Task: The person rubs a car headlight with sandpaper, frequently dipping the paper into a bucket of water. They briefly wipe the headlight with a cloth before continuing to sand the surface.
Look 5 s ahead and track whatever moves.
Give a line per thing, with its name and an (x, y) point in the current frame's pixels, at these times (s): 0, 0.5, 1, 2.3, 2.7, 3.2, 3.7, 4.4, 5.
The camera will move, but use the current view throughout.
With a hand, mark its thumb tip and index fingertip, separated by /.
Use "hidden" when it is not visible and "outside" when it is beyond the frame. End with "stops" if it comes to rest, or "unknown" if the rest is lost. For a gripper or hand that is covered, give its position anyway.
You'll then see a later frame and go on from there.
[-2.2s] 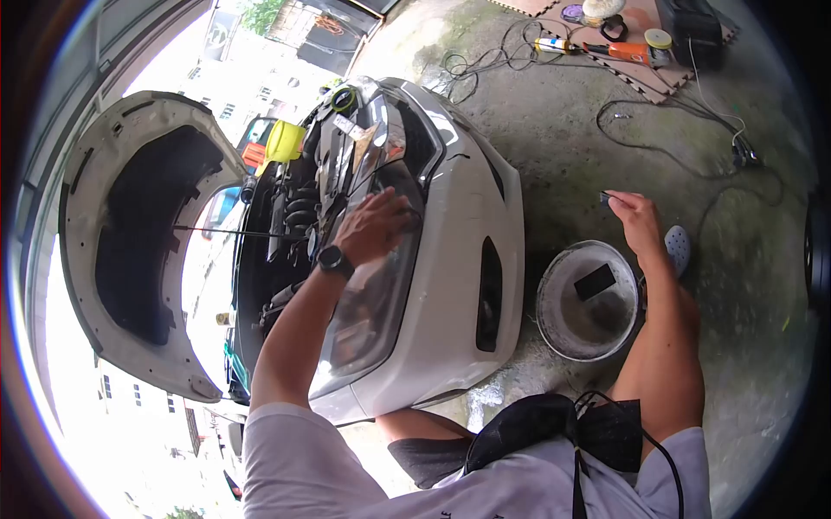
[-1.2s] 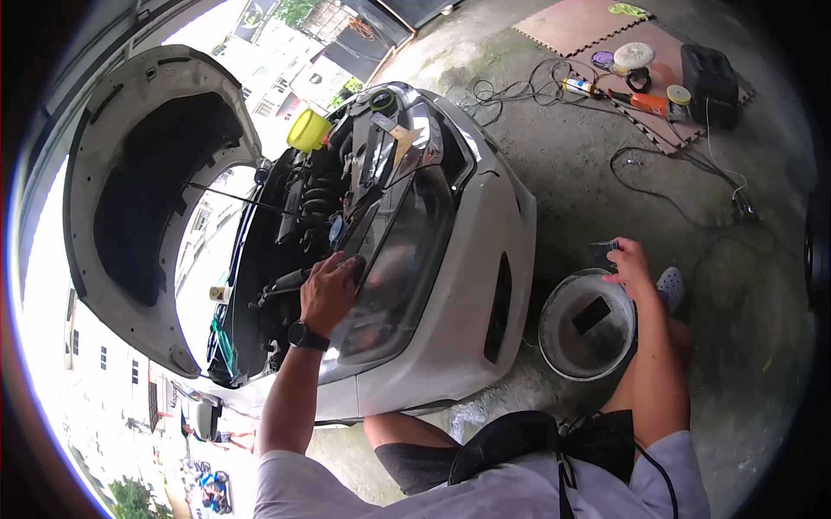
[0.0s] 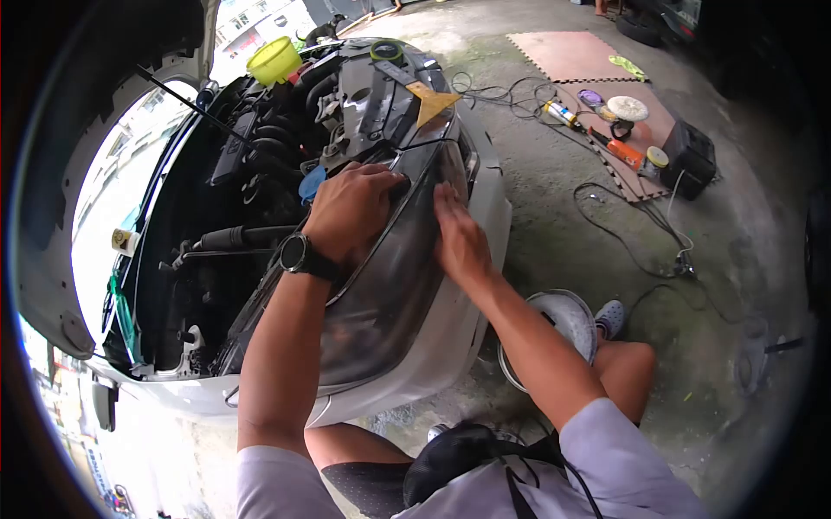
black sandpaper pad: hidden hidden hidden (451, 202) (450, 206) (543, 274) (464, 274) (444, 197) (445, 205)
gray-purple cloth with green trim: (396, 188) (381, 196) hidden (387, 206) (388, 206) (378, 213) (369, 219) stops
left hand: (382, 188)/(399, 175) (377, 210)/(374, 199) (368, 220)/(371, 215) (379, 216)/(377, 198) (377, 216)/(379, 195) (455, 231)/(446, 179) (475, 275)/(468, 259) (449, 210)/(444, 189) (451, 222)/(447, 206)
right hand: (444, 236)/(434, 200) (434, 250)/(425, 206) (427, 275)/(405, 231) (441, 240)/(443, 194) (442, 245)/(445, 202) (554, 285)/(555, 267) (561, 302)/(554, 290) (663, 261)/(654, 256) (654, 258)/(644, 253)

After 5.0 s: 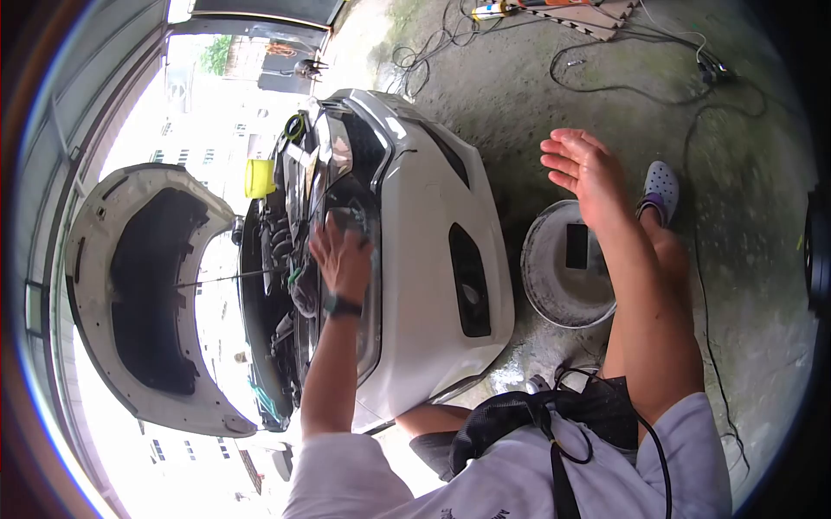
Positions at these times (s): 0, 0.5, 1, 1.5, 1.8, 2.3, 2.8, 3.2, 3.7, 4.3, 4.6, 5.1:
black sandpaper pad: (353, 236) (350, 223) (354, 219) (362, 256) (362, 275) (362, 269) (367, 264) (363, 240) (365, 244) (362, 242) (365, 232) (365, 240)
left hand: (368, 242)/(356, 235) (367, 233)/(352, 228) (372, 225)/(355, 219) (371, 249)/(354, 247) (369, 271)/(351, 272) (373, 265)/(351, 264) (375, 259)/(356, 256) (373, 236)/(356, 231) (373, 240)/(355, 235) (371, 238)/(352, 232) (376, 230)/(355, 222) (373, 236)/(354, 231)
right hand: (568, 131)/(556, 132) (558, 134)/(547, 136) (551, 136)/(539, 138) (551, 135)/(539, 135) (546, 131)/(532, 134) (535, 133)/(527, 137) (541, 131)/(528, 133) stops

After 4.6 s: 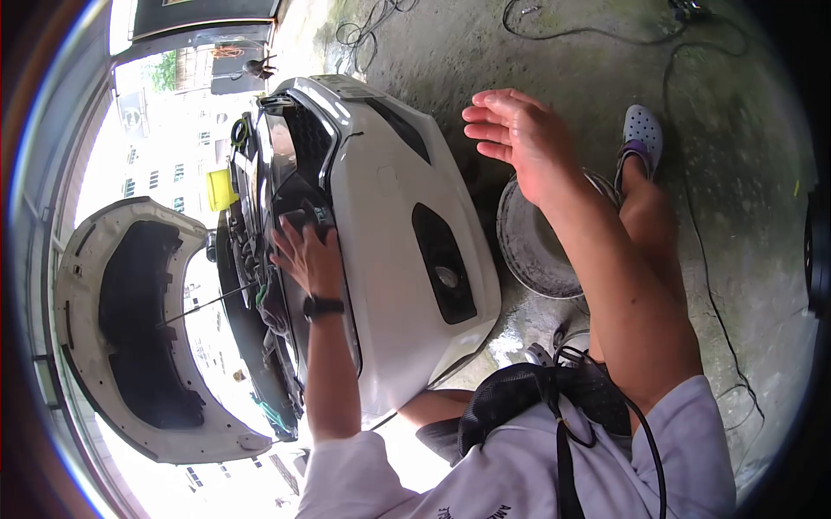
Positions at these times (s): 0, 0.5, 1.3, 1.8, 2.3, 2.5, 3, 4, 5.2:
black sandpaper pad: (321, 234) (323, 242) (313, 215) (312, 219) (316, 228) (318, 236) (318, 227) (317, 236) (319, 239)
left hand: (331, 230)/(309, 225) (329, 237)/(310, 235) (323, 213)/(304, 213) (322, 219)/(303, 215) (326, 225)/(307, 219) (328, 232)/(309, 227) (327, 224)/(307, 221) (327, 231)/(306, 229) (328, 236)/(308, 233)

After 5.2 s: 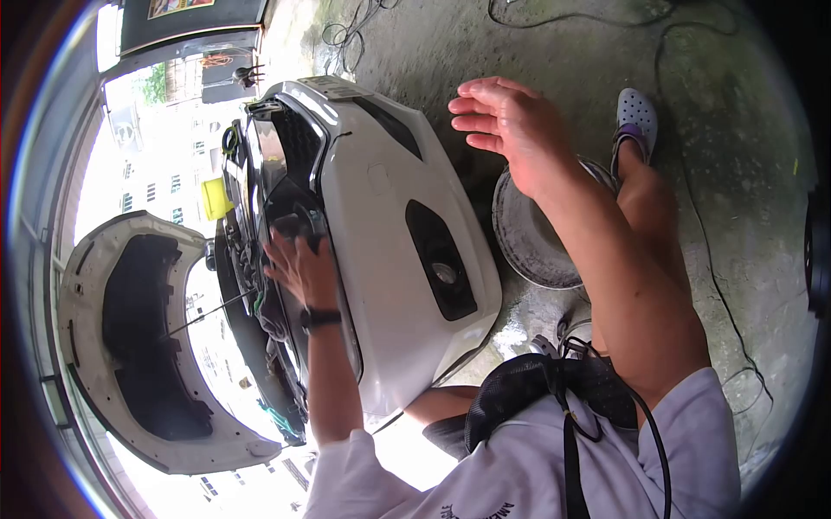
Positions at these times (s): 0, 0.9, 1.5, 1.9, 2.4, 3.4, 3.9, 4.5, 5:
black sandpaper pad: (313, 243) (304, 207) (307, 228) (310, 242) (308, 221) (315, 245) (318, 260) (320, 264) (318, 255)
left hand: (322, 239)/(302, 237) (315, 209)/(296, 205) unknown

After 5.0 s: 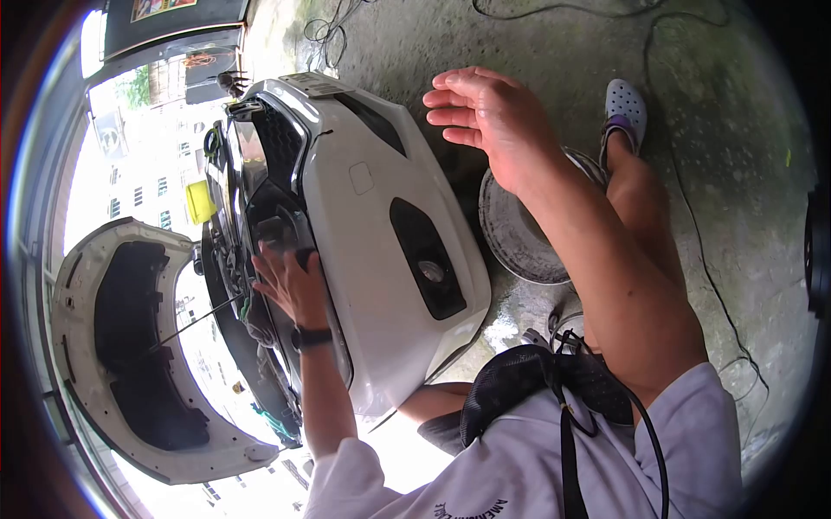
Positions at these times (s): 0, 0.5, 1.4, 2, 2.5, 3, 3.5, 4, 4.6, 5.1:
black sandpaper pad: (303, 258) (298, 255) (293, 238) (290, 226) (289, 213) (283, 203) (387, 202) (423, 144) (425, 139) (429, 129)
gray-purple cloth with green trim: (260, 320) (260, 320) (260, 320) (260, 320) (260, 320) (260, 320) (260, 320) (258, 322) (289, 246) (293, 222)
right hand: (449, 74)/(436, 82) (445, 78)/(433, 85) (450, 89)/(443, 98) (453, 86)/(445, 93) (455, 84)/(446, 91) (442, 91)/(432, 98) (380, 184)/(376, 204) (423, 134)/(422, 127) (427, 123)/(426, 120) (426, 115)/(432, 105)

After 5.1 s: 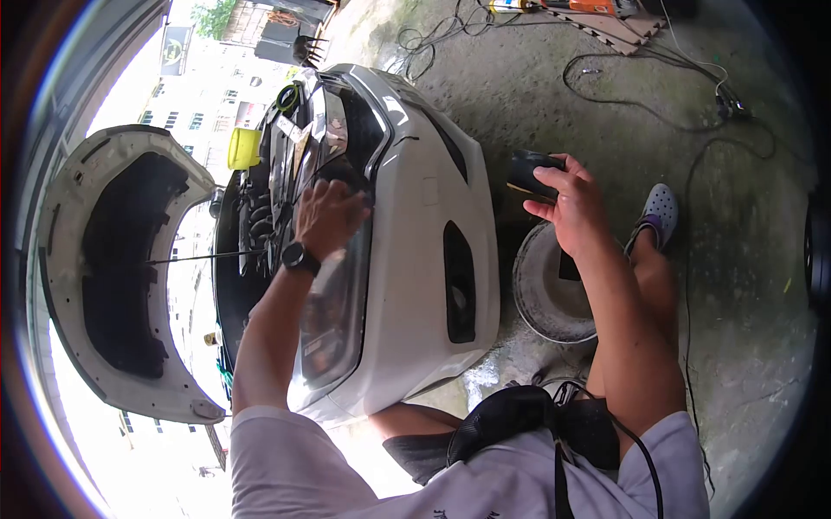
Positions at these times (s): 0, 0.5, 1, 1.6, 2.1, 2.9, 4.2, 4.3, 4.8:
black sandpaper pad: (535, 175) (541, 179) (573, 177) (519, 185) (347, 278) hidden hidden hidden hidden
gray-purple cloth with green trim: (361, 204) (500, 297) (577, 300) (553, 306) (279, 270) (290, 260) (294, 248) stops
left hand: (358, 208)/(360, 196) (494, 297)/(492, 293) (590, 303)/(584, 295) (536, 313)/(544, 298) (280, 272)/(269, 259) (290, 267)/(276, 251) (290, 257)/(279, 236) (287, 254)/(283, 238) (291, 256)/(289, 245)
right hand: (540, 164)/(543, 157) (546, 173)/(549, 163) (579, 172)/(580, 157) (526, 187)/(513, 162) (367, 297)/(341, 273) (363, 272)/(326, 252) (346, 224)/(325, 194) (351, 258)/(326, 231) (345, 256)/(321, 231)

